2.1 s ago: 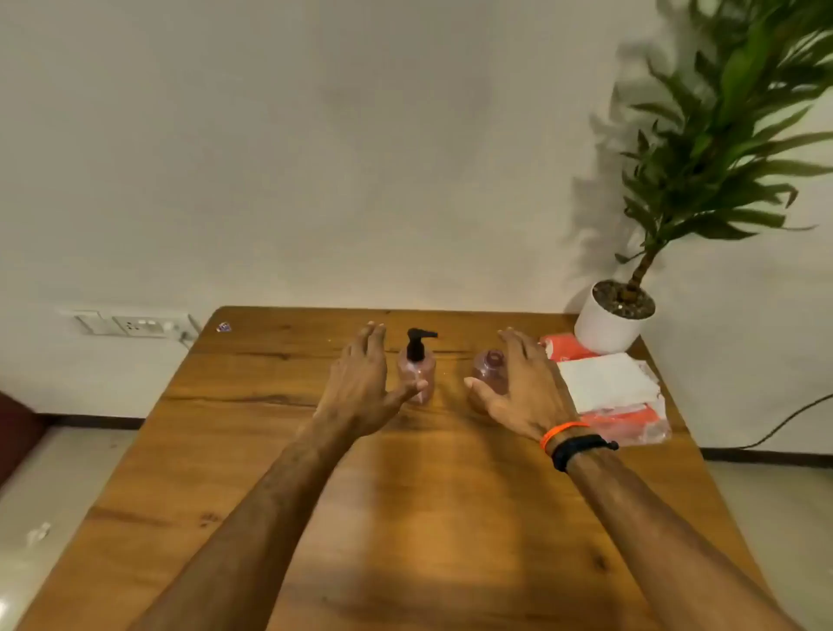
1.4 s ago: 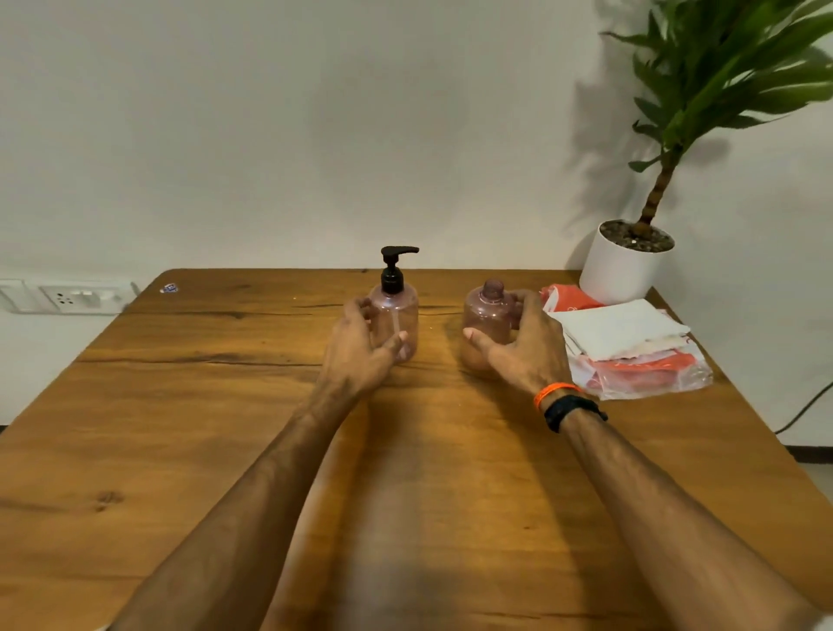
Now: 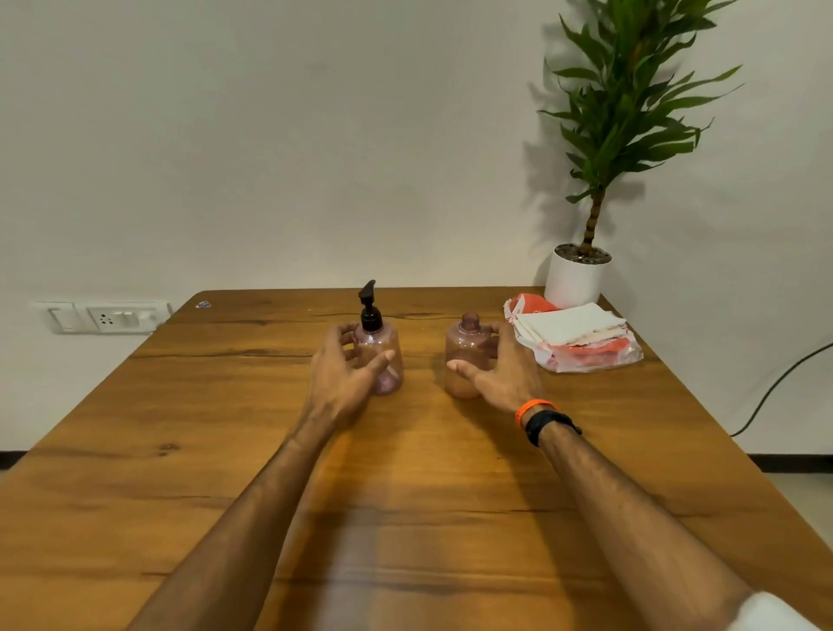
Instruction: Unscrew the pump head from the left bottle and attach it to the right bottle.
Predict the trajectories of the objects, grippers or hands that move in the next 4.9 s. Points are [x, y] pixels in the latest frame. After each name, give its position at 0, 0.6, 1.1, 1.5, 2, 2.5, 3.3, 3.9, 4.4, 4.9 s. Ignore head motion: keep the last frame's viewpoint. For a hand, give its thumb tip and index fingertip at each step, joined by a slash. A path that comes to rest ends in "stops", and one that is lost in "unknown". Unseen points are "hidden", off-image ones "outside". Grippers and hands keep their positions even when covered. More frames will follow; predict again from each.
empty translucent purple bottle: [377, 359] [368, 377] stops
left hand: [393, 355]/[354, 323] [385, 382]/[346, 339] [387, 379]/[348, 346] [392, 390]/[356, 351] [388, 390]/[359, 353] stops
right hand: [447, 362]/[483, 327] [428, 329]/[454, 301] [333, 336]/[364, 320] [338, 336]/[365, 325] [351, 341]/[352, 324] [349, 342]/[352, 323] [346, 337]/[361, 310] [348, 338]/[359, 320] [351, 339]/[358, 316] [341, 339]/[361, 315]

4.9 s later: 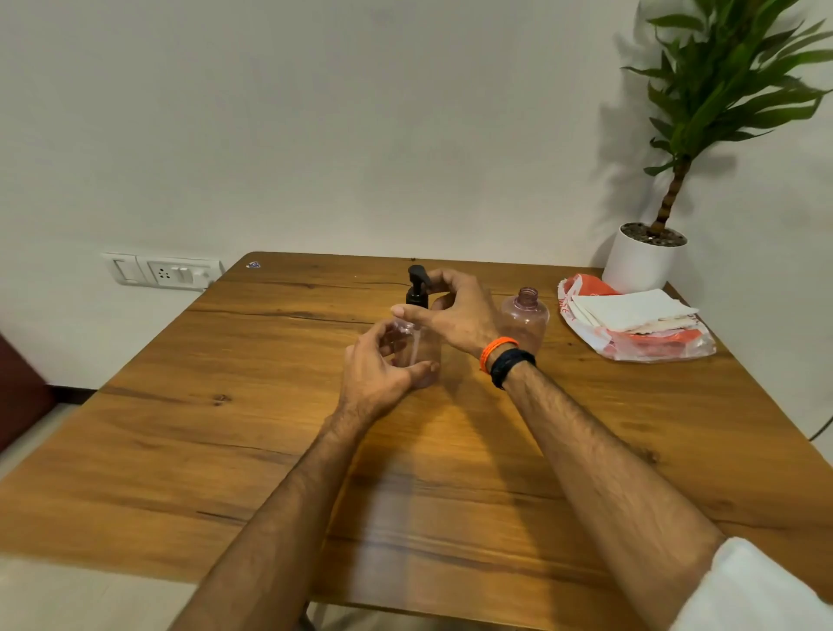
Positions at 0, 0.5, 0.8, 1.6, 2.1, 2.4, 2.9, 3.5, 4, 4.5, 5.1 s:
black pump head with tube: [418, 288] [417, 286] [422, 264] [430, 235] [491, 157] [545, 140] [580, 171] [541, 240] [532, 275] stops
left hand: [438, 364]/[406, 329] [437, 364]/[408, 328] [440, 364]/[405, 324] [438, 367]/[402, 322] [444, 364]/[403, 315] [506, 294]/[447, 234] [554, 337]/[505, 290] [551, 337]/[507, 294] stops
right hand: [394, 306]/[415, 284] [393, 305]/[415, 287] [401, 286]/[413, 267] [412, 250]/[427, 231] [464, 176]/[478, 166] [515, 161]/[530, 152] [556, 185]/[574, 169] [524, 256]/[540, 240] [519, 293]/[530, 269] [511, 296]/[536, 283] [517, 301]/[524, 275]

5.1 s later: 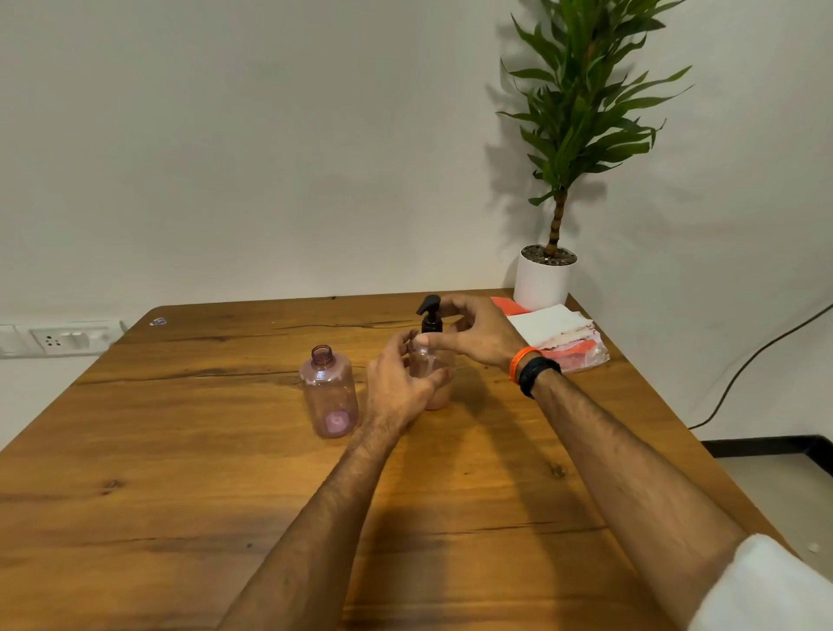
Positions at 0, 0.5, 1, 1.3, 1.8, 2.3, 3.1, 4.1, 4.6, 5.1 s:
left hand: [453, 369]/[414, 330] [454, 371]/[414, 331] [455, 372]/[413, 330] [452, 370]/[414, 333] [454, 371]/[414, 332] [457, 371]/[413, 330] [455, 371]/[415, 331] [449, 369]/[414, 336] [455, 370]/[413, 332] [440, 404]/[403, 351]
right hand: [420, 338]/[426, 310] [426, 340]/[426, 314] [427, 341]/[428, 314] [417, 336]/[430, 311] [425, 339]/[430, 311] [423, 338]/[426, 314] [420, 340]/[422, 318] [422, 340]/[426, 315] [416, 333]/[429, 313] [454, 383]/[451, 350]

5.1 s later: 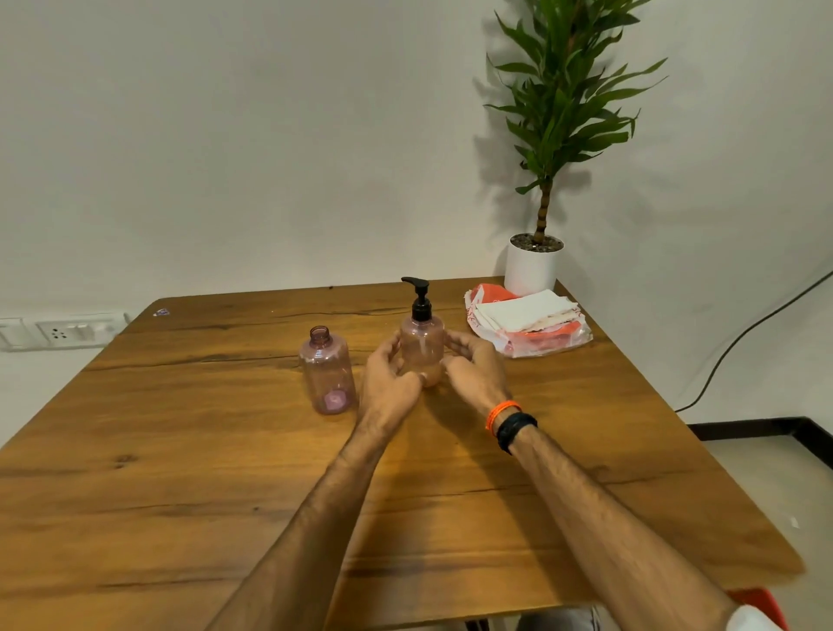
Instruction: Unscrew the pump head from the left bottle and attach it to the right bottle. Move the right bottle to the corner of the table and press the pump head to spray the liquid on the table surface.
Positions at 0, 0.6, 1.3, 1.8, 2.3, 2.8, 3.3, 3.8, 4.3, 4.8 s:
black pump head with tube: [420, 301] [424, 280] [424, 279] [424, 279] [424, 279] [424, 279] [424, 279] [424, 279] [424, 279] [408, 323]
empty translucent purple bottle: [328, 373] [328, 373] [328, 373] [372, 366] [566, 346] [593, 355] stops
translucent pink bottle with liquid: [422, 351] [424, 326] [424, 324] [424, 324] [424, 324] [424, 324] [424, 324] [424, 324] [422, 326] [424, 380]
left hand: [431, 380]/[397, 332] [432, 351]/[402, 310] [311, 387]/[278, 356] [373, 387]/[342, 352] [577, 370]/[543, 329] [603, 386]/[565, 338] [487, 351]/[465, 321] [356, 386]/[340, 357] [361, 395]/[348, 376] [351, 402]/[338, 387]
right hand: [445, 360]/[441, 331] [445, 340]/[444, 311] [374, 374]/[370, 351] [374, 376]/[390, 343] [567, 358]/[591, 330] [591, 366]/[619, 339] [510, 328]/[528, 303] [398, 322]/[436, 250] [399, 319]/[427, 248] [396, 361]/[393, 288]

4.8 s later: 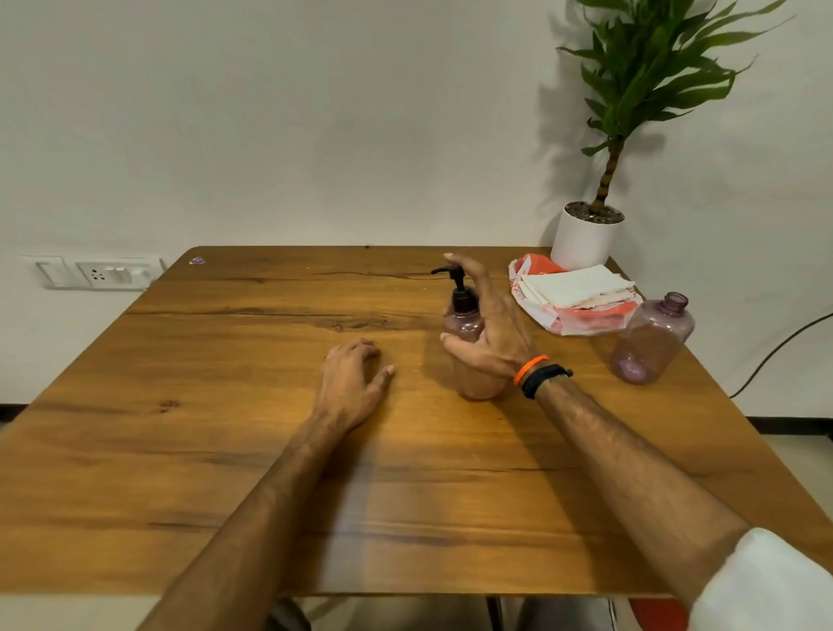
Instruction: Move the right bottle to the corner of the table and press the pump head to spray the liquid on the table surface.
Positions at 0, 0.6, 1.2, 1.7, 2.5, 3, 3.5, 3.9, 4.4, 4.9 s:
black pump head with tube: [462, 290] [445, 317] [442, 318] [446, 308] [438, 343] [463, 292] [474, 291] [463, 276] [454, 238] [454, 237]
translucent pink bottle with liquid: [472, 351] [488, 364] [485, 364] [488, 353] [484, 377] [473, 355] [469, 348] [461, 329] [451, 286] [454, 280]
left hand: [391, 366]/[377, 350] [364, 370]/[352, 356] [365, 369]/[353, 354] [363, 369]/[352, 353] [362, 369]/[351, 353] [364, 369]/[352, 352] [364, 370]/[353, 356] [361, 370]/[351, 355] [364, 370]/[354, 350] [409, 346]/[400, 326]
right hand: [446, 329]/[450, 250] [449, 361]/[425, 294] [447, 360]/[424, 290] [446, 348]/[431, 287] [447, 378]/[419, 318] [441, 336]/[459, 249] [436, 347]/[491, 268] [435, 338]/[474, 295] [426, 295]/[468, 265] [497, 309]/[517, 289]

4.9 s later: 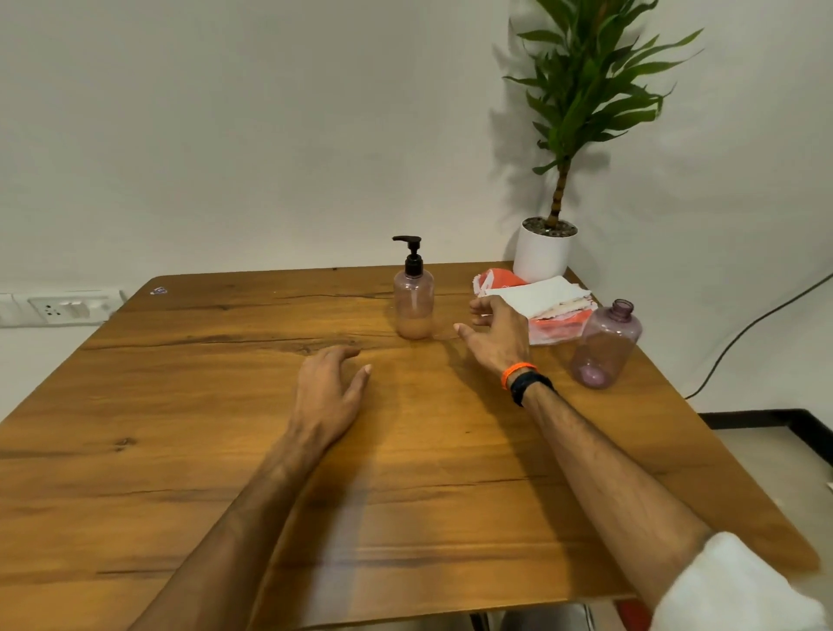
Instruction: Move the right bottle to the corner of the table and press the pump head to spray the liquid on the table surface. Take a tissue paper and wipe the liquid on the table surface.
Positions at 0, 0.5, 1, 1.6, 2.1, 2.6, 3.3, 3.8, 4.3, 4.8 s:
white tissue sheet: [539, 295] [539, 295] [537, 296] [537, 290] [523, 282] [511, 272] [404, 338] [375, 369] [355, 354] [367, 364]
left hand: [369, 367]/[360, 348] [501, 308]/[492, 299] [513, 291]/[494, 298] [509, 297]/[494, 301] [494, 285]/[490, 283] [494, 296]/[481, 293] [391, 360]/[375, 361] [356, 368]/[346, 361] [283, 405]/[279, 393] [281, 405]/[278, 395]
right hand: [455, 325]/[474, 305] [518, 344]/[521, 327] [519, 348]/[516, 337] [516, 345]/[517, 331] [514, 345]/[517, 330] [512, 346]/[515, 338] [412, 343]/[412, 343] [368, 363]/[373, 356] [376, 349]/[361, 351] [359, 374]/[349, 356]

